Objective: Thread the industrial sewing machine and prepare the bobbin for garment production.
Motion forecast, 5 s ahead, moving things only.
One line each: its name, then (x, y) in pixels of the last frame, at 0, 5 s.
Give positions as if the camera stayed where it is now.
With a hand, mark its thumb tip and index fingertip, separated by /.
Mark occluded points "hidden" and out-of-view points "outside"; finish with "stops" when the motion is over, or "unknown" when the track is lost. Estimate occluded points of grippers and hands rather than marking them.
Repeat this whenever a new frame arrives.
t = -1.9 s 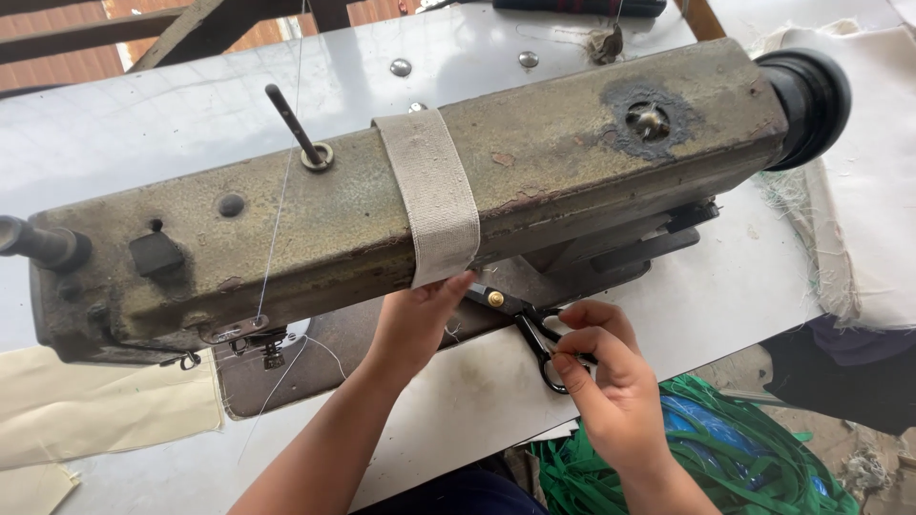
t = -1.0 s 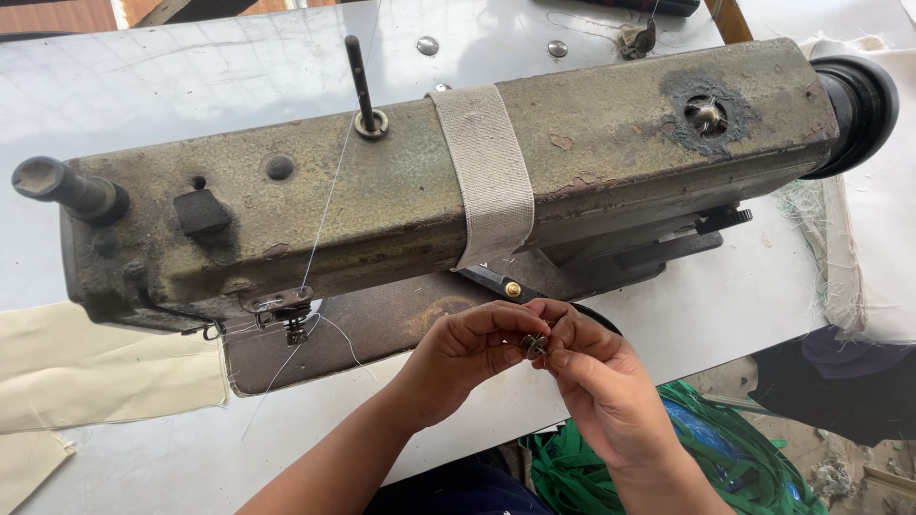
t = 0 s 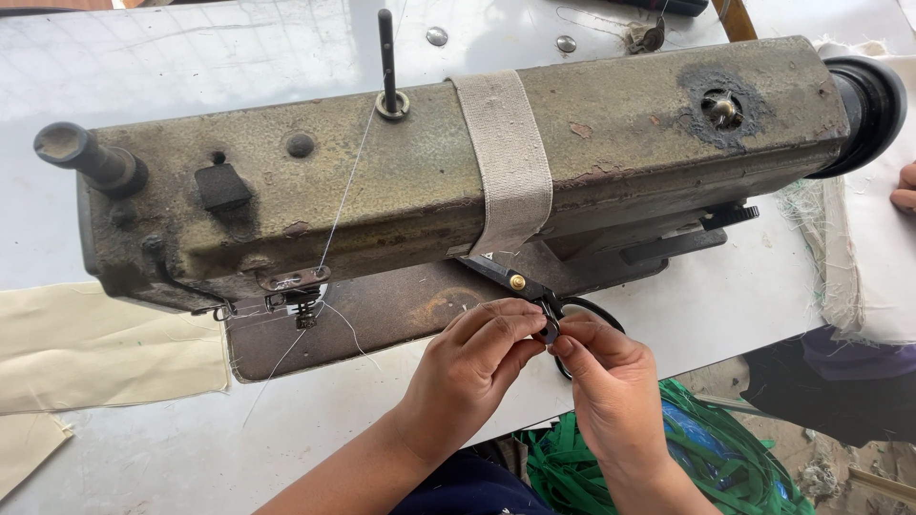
right hand: (555, 341)/(548, 337) (620, 414)/(597, 353)

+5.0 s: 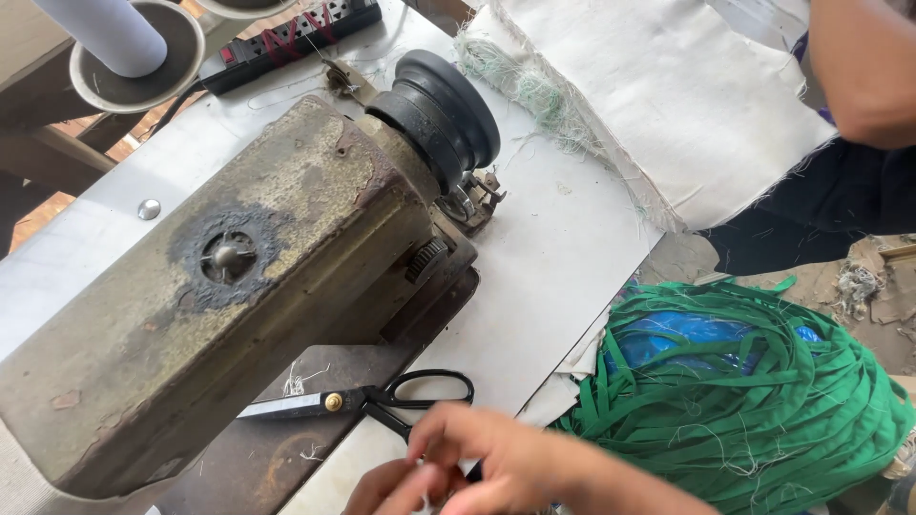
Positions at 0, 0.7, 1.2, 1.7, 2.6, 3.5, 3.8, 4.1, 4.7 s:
black tailor's scissors with brass pivot: (351, 401) (351, 401) (351, 401) (351, 401) (351, 401) (351, 401) (351, 401) (356, 396) (393, 363)
small round metal bobbin: hidden (369, 498) (393, 471) outside outside outside outside hidden hidden
right hand: (454, 511)/(426, 441) (507, 133)/(507, 140) (482, 407)/(469, 393) outside outside outside (334, 502)/(290, 501) (371, 398)/(342, 382) (391, 373)/(379, 341)

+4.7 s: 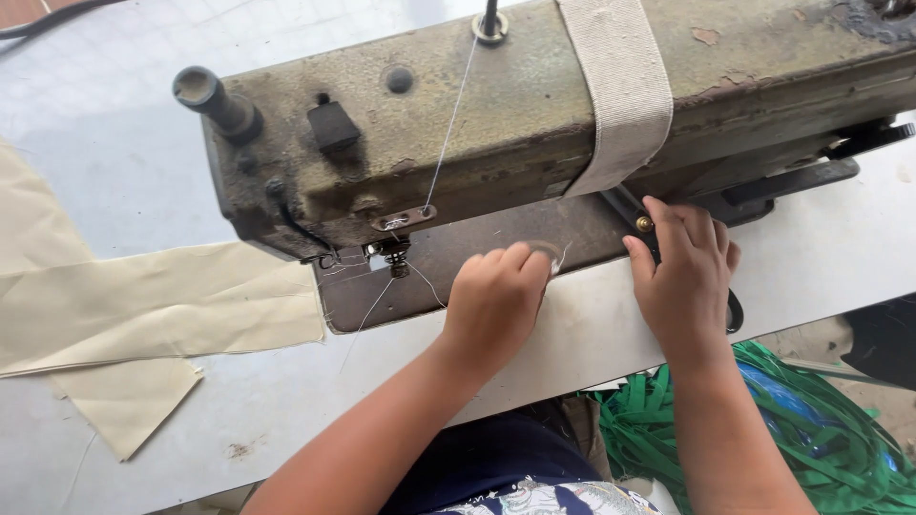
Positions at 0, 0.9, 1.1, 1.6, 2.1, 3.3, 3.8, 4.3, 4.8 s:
left hand: (531, 271)/(535, 275) (508, 298)/(503, 302) (503, 303)/(500, 302) (550, 340)/(556, 320) (546, 339)/(554, 345) (520, 321)/(514, 315) (518, 317)/(511, 316) (508, 319)/(511, 326) (521, 331)/(525, 323)
right hand: (633, 243)/(649, 208) (544, 276)/(527, 267) (534, 287)/(518, 280) (557, 339)/(562, 324) (571, 343)/(566, 345) (537, 329)/(534, 321) (543, 313)/(535, 315) (532, 328)/(526, 327) (540, 328)/(535, 324)

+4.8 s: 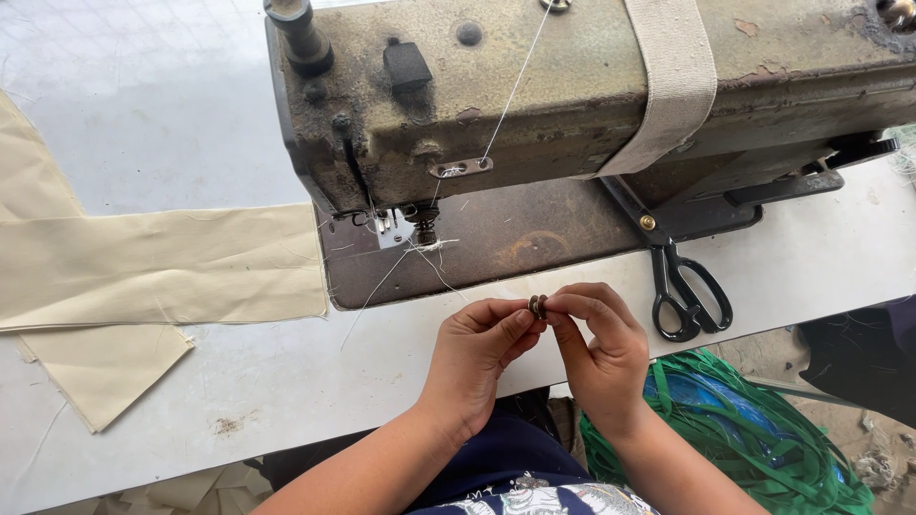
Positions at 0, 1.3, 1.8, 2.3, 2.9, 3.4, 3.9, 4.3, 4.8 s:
small round metal bobbin: (538, 306) (540, 309) (535, 313) (551, 314) (845, 151) (843, 148) stops
left hand: (531, 314)/(534, 307) (529, 322)/(526, 319) (523, 310)/(527, 301) (542, 314)/(544, 315) (488, 354)/(502, 346) (484, 351)/(497, 345) (481, 351)/(491, 343) (614, 395)/(628, 364) (528, 342)/(521, 327)
right hand: (552, 309)/(549, 304) (546, 320)/(548, 315) (548, 317)/(545, 307) (561, 320)/(558, 312) (854, 114)/(859, 123) (854, 116)/(851, 134) outside (611, 383)/(608, 375) (627, 347)/(621, 346)

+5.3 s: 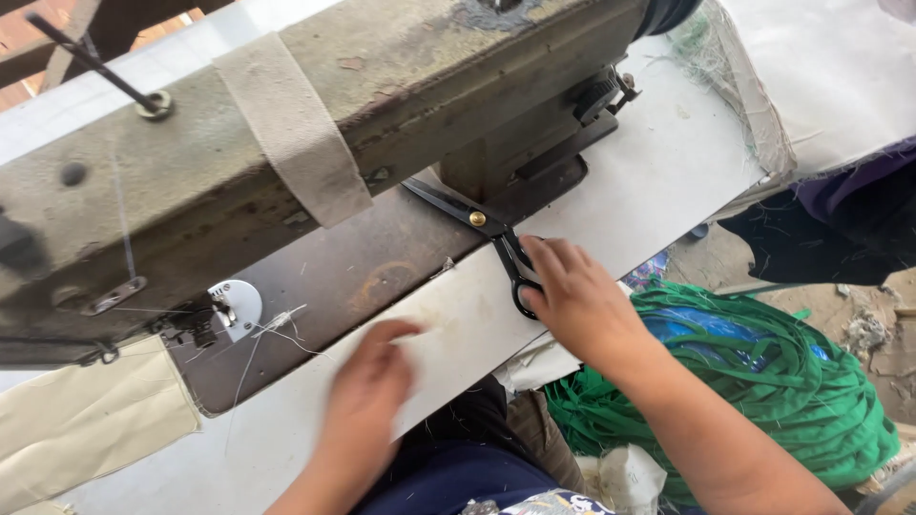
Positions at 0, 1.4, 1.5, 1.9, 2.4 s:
black tailor's scissors with brass pivot: (490, 226) (719, 120) (712, 110) (703, 130) (738, 206)
left hand: (397, 370)/(429, 338) (664, 79)/(672, 91) (664, 82)/(671, 91) (641, 124)/(642, 132) (616, 162)/(618, 177)
right hand: (529, 290)/(528, 242) (758, 153)/(739, 180) (744, 143)/(739, 168) (716, 180)/(730, 179) (796, 260)/(754, 278)

